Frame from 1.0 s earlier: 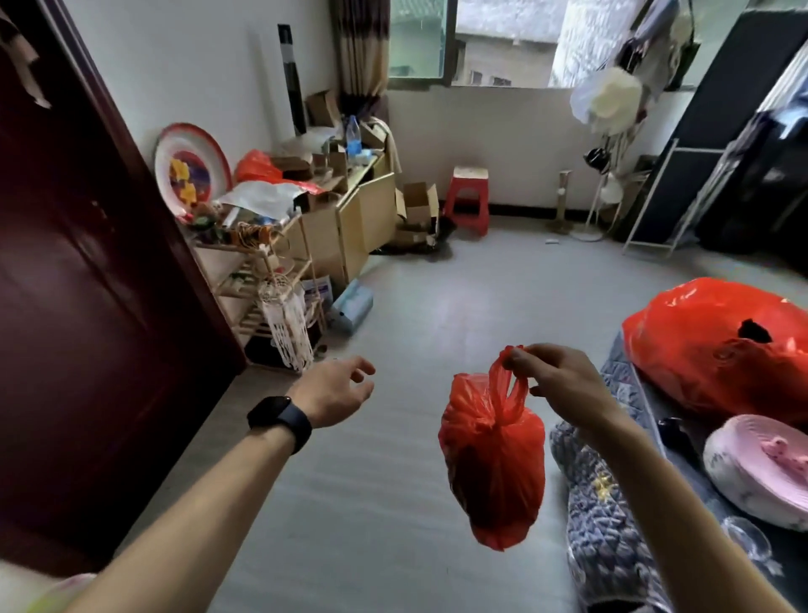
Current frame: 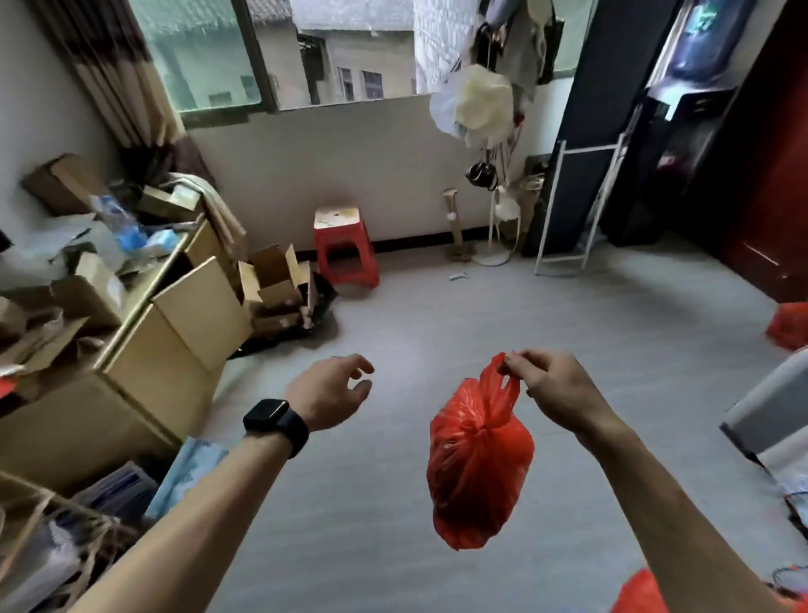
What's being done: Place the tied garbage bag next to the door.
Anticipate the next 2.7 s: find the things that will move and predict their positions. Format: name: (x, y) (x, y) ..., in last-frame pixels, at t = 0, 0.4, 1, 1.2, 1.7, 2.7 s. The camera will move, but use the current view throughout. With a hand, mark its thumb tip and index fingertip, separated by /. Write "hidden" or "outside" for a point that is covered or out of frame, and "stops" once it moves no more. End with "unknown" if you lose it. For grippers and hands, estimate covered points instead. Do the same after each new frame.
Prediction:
tied red garbage bag: (480, 460) (545, 274) (642, 204) (677, 185) (759, 160) outside
left hand: (369, 383)/(373, 373) (479, 244)/(481, 240) (611, 165)/(614, 165) (649, 152)/(652, 153) (741, 134)/(746, 136) outside
right hand: (506, 352)/(497, 375) (572, 223)/(571, 239) (672, 168)/(677, 176) (710, 155)/(714, 165) (791, 141)/(791, 149) outside

